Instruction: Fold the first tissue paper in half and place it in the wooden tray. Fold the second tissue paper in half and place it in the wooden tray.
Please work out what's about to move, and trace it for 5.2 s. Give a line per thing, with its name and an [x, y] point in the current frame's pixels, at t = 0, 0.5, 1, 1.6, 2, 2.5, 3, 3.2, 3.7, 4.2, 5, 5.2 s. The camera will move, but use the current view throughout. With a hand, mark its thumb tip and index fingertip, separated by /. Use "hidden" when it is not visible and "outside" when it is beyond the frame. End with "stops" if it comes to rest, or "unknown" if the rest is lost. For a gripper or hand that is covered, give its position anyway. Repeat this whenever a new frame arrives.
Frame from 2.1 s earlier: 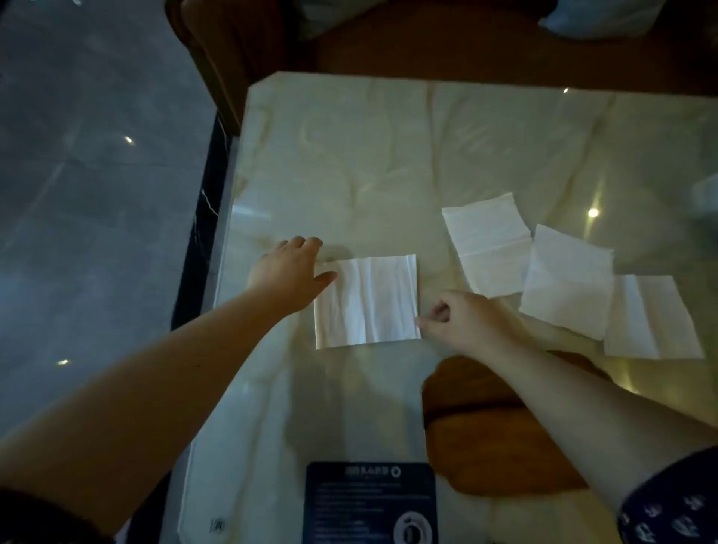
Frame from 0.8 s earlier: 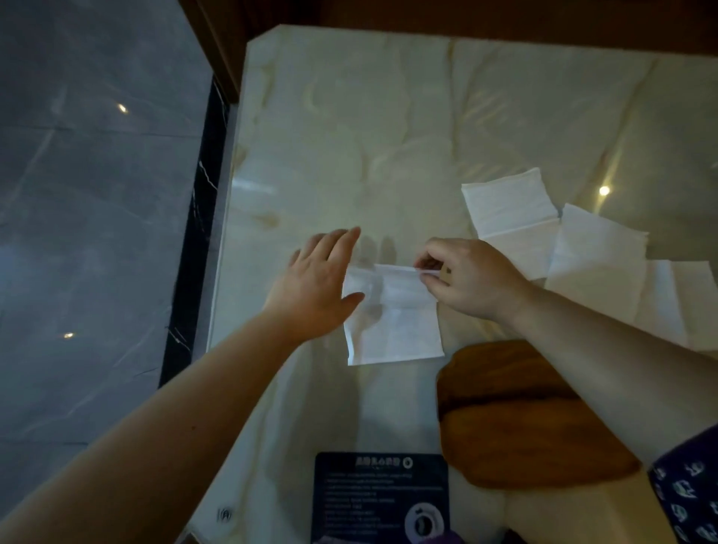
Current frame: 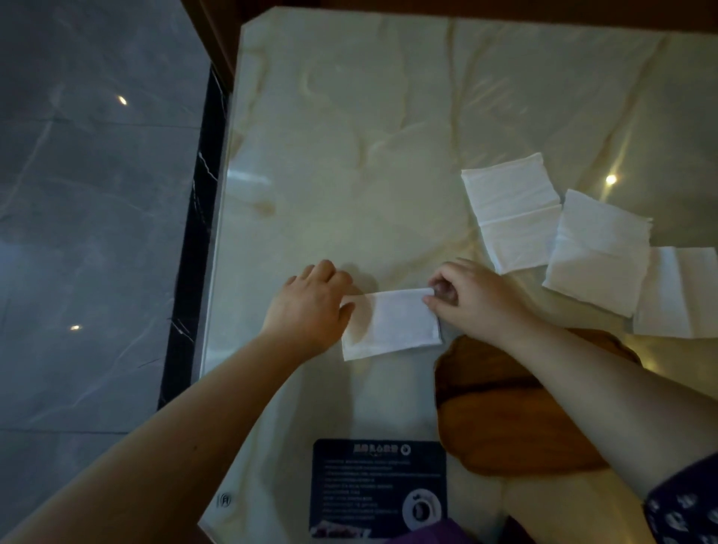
white tissue paper: [390, 322] [399, 310] [526, 374] [552, 391] stops
white tissue paper: [599, 252] [599, 252] [599, 252] [599, 252] [599, 252] [587, 258] [585, 260] [605, 268] [597, 278] [600, 278] [616, 280] [664, 294]
left hand: [352, 302]/[348, 281] [365, 295]/[365, 297] [475, 350]/[478, 341] [505, 369]/[509, 359] [528, 312]/[521, 304] [605, 195]/[599, 182] [599, 192]/[592, 193] [609, 207]/[602, 210] [567, 284]/[569, 284] [593, 258]/[583, 244] [614, 249]/[607, 245] [650, 272]/[654, 272]
right hand: [425, 298]/[433, 288] [433, 302]/[441, 302] [559, 344]/[566, 335] [595, 366]/[596, 363] [631, 286]/[634, 278] [649, 230]/[652, 219] [660, 224]/[659, 221] [678, 246]/[676, 244] [646, 309]/[650, 310] [649, 281]/[653, 280] [664, 263]/[663, 265] [710, 286]/[717, 288]

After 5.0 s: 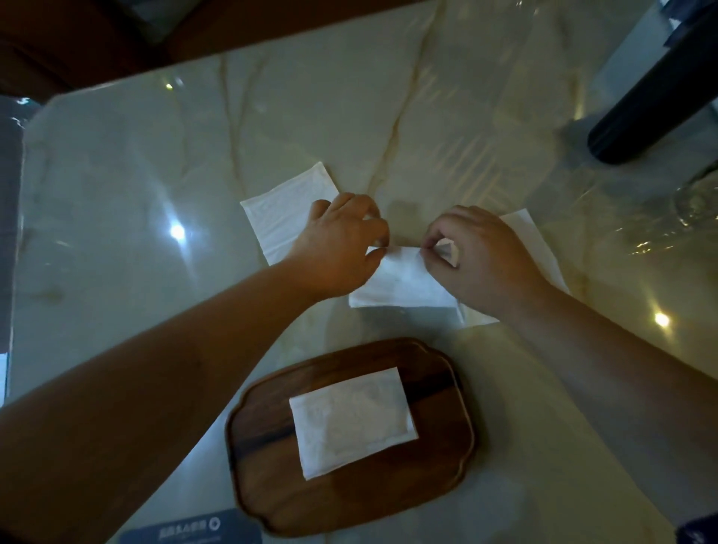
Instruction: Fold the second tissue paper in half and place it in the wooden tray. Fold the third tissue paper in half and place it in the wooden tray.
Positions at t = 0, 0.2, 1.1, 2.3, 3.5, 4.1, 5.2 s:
white tissue paper: [403, 277] [400, 292] [353, 421] stops
white tissue paper: [292, 218] [292, 218] [292, 218] [302, 231] [304, 249] [307, 256] [321, 327]
left hand: [385, 246]/[385, 242] [373, 273]/[376, 272] [299, 399]/[299, 403] [244, 207]/[236, 195] [260, 249]/[268, 245] [288, 298]/[282, 285] [269, 314]/[262, 314]
right hand: [425, 251]/[429, 252] [422, 275]/[428, 276] [386, 387]/[386, 382] [342, 210]/[348, 200] [342, 234]/[333, 227] [342, 280]/[350, 261] [347, 276]/[352, 272]

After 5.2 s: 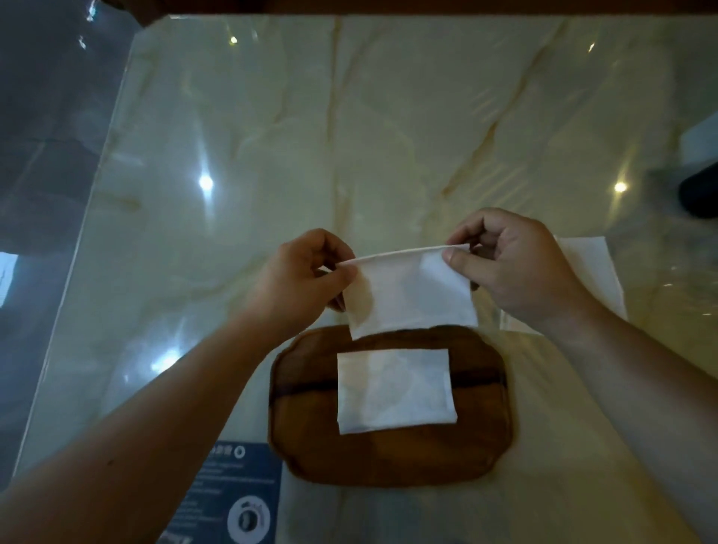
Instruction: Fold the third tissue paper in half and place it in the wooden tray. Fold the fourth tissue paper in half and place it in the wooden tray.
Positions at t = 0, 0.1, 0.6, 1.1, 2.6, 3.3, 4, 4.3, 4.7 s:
white tissue paper: [407, 290] [406, 311] [396, 381] [399, 384] [392, 401] stops
white tissue paper: [586, 273] [586, 273] [586, 273] [586, 273] [564, 283] [575, 298] [571, 316] [575, 318] [564, 321]
left hand: [350, 268]/[348, 265] [347, 290]/[346, 287] [352, 356]/[352, 354] [359, 345]/[347, 333] [513, 258]/[496, 259] [543, 258]/[542, 209] [534, 336]/[531, 324] [555, 309]/[547, 281] [537, 283]/[536, 279]
right hand: [441, 250]/[449, 247] [442, 272]/[449, 272] [431, 356]/[433, 346] [431, 348]/[438, 333] [633, 279]/[645, 285] [611, 252]/[616, 252] [614, 351]/[607, 346] [618, 324]/[619, 314] [611, 305]/[618, 302]

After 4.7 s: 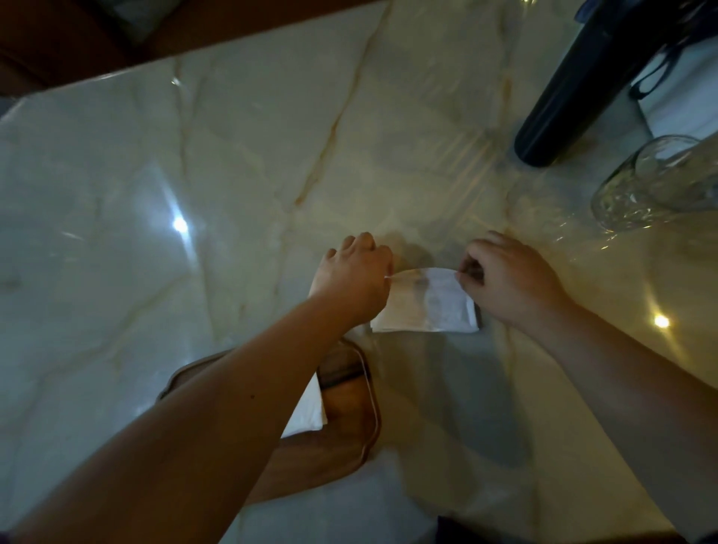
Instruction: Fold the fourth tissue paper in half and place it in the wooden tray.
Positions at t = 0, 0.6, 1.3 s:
white tissue paper: [426, 301] [308, 376] [228, 426]
left hand: [387, 272]/[389, 267] [275, 336]/[269, 333] [218, 391]/[207, 392]
right hand: [460, 276]/[466, 272] [373, 319]/[375, 317] [293, 367]/[290, 363]

